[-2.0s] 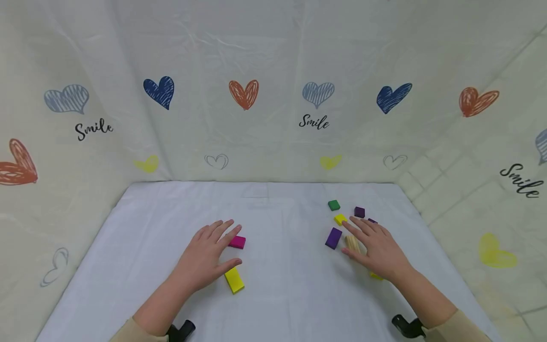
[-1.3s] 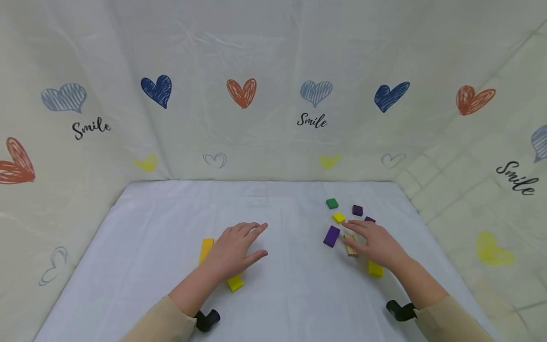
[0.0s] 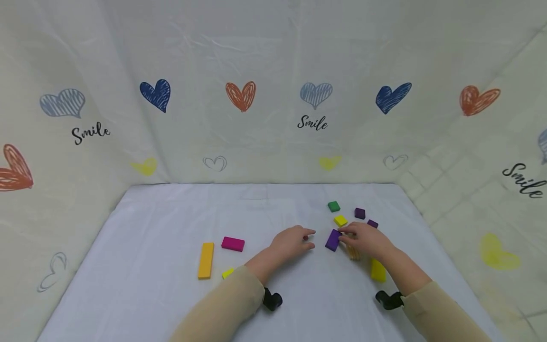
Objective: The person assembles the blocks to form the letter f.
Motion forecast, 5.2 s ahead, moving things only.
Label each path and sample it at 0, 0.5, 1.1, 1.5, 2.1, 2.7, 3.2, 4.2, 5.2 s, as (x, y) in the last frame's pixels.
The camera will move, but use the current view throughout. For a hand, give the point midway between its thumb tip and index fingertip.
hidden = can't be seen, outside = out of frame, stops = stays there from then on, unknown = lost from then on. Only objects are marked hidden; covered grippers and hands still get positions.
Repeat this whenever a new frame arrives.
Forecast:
purple rectangular block: (333, 240) (333, 240) (334, 240) (333, 237) (328, 234) (305, 243) (290, 260) (285, 271) (285, 271)
left hand: (322, 241) (334, 241) (338, 242) (337, 240) (331, 235) (309, 244) (293, 262) (289, 276) (289, 275)
right hand: (347, 237) (347, 238) (347, 239) (345, 235) (338, 232) (316, 240) (299, 255) (297, 265) (298, 266)

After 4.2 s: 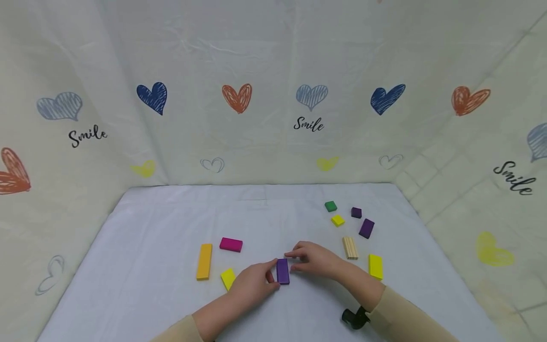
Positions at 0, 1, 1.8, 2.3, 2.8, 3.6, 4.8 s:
left hand: (287, 276) (287, 275) (277, 275) (250, 270) (236, 278) (237, 285) (242, 277)

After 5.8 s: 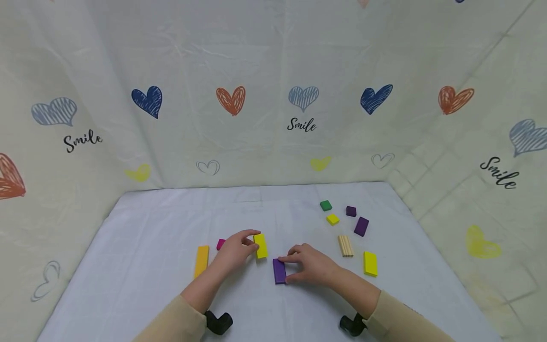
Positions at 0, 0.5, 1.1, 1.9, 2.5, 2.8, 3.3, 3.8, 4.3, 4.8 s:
yellow rectangular block: (261, 246) (271, 243) (277, 246) stops
left hand: (267, 242) (277, 238) (283, 243) (284, 244) (283, 244) (283, 244) (283, 244) (282, 243) (270, 238) (247, 239)
right hand: (289, 273) (288, 272) (289, 273) (289, 273) (289, 267) (288, 262) stops

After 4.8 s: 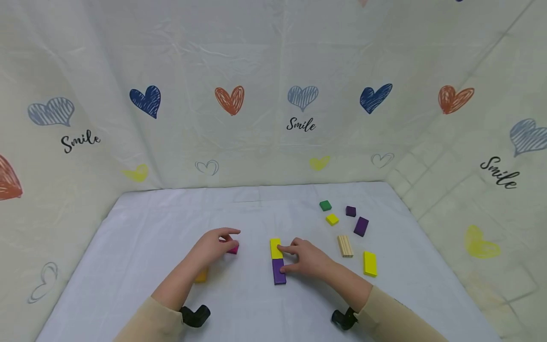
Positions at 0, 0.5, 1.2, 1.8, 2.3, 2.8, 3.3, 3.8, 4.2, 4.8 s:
long orange block: (202, 276) (202, 276) (202, 276) (202, 276) (202, 276) (202, 276) (202, 276) (202, 276) (202, 276) (199, 263)
left hand: (246, 239) (226, 244) (219, 247) (231, 244) (234, 247) (235, 247) (234, 249) (228, 248) (211, 256) (210, 256)

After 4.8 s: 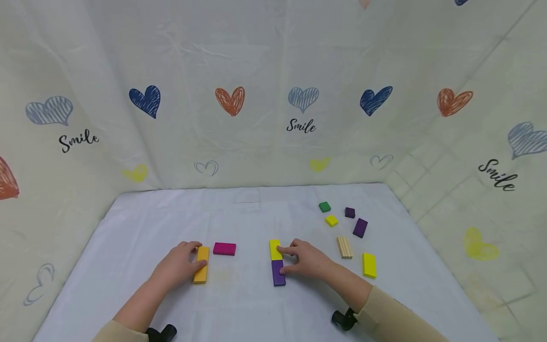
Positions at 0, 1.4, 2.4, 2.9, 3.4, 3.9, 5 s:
long orange block: (202, 265) (202, 264) (232, 231) (261, 220) (269, 221) (272, 225) (272, 227)
left hand: (210, 257) (207, 251) (238, 218) (265, 208) (273, 210) (277, 215) (278, 218)

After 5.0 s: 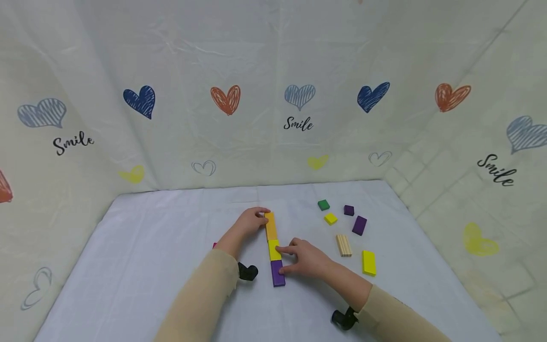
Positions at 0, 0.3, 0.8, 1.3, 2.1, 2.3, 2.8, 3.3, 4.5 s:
magenta rectangular block: (215, 245) (215, 245) (215, 245) (215, 245) (215, 245) (215, 245) (215, 245) (224, 250) (240, 229)
left hand: (276, 217) (277, 219) (277, 219) (279, 222) (274, 219) (269, 219) (251, 225) (234, 248) (249, 231)

